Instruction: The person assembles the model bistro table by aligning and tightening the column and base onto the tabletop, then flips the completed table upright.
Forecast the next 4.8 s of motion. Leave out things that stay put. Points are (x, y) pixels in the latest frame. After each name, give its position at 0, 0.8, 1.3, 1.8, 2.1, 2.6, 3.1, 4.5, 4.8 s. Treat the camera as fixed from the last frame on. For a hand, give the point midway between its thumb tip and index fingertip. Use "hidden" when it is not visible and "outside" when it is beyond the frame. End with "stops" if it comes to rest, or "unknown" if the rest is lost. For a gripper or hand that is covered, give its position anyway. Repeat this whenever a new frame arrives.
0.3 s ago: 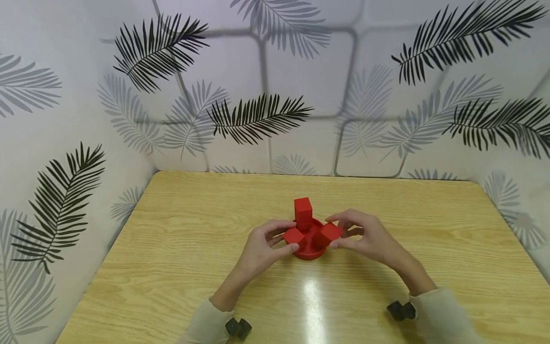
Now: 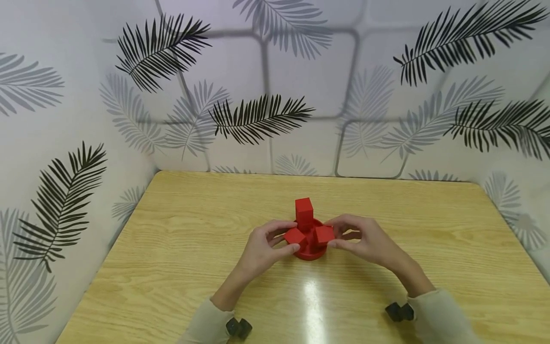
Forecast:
right hand: (324, 232) (317, 229) (317, 226) (314, 222) (320, 220) (328, 221) (330, 227) (323, 234) (321, 232)

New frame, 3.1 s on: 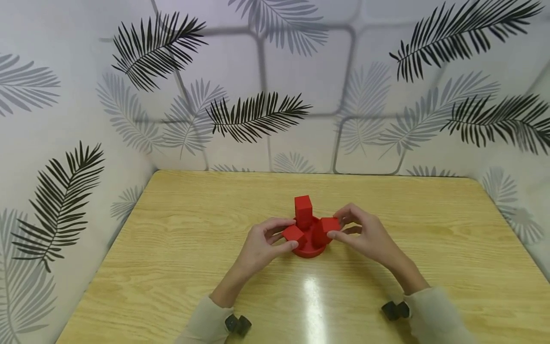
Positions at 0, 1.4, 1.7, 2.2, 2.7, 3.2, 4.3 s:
red round model tabletop with legs: (308, 238) (308, 238) (308, 238) (306, 244) (305, 250) (303, 229) (306, 220)
red square table leg: (326, 231) (322, 238) (322, 238) (322, 241) (319, 234) (318, 209) hidden
left hand: (296, 229) (291, 227) (292, 229) (295, 234) (298, 239) (289, 217) (290, 212)
right hand: (328, 224) (321, 231) (319, 229) (315, 236) (313, 236) (312, 229) (322, 215)

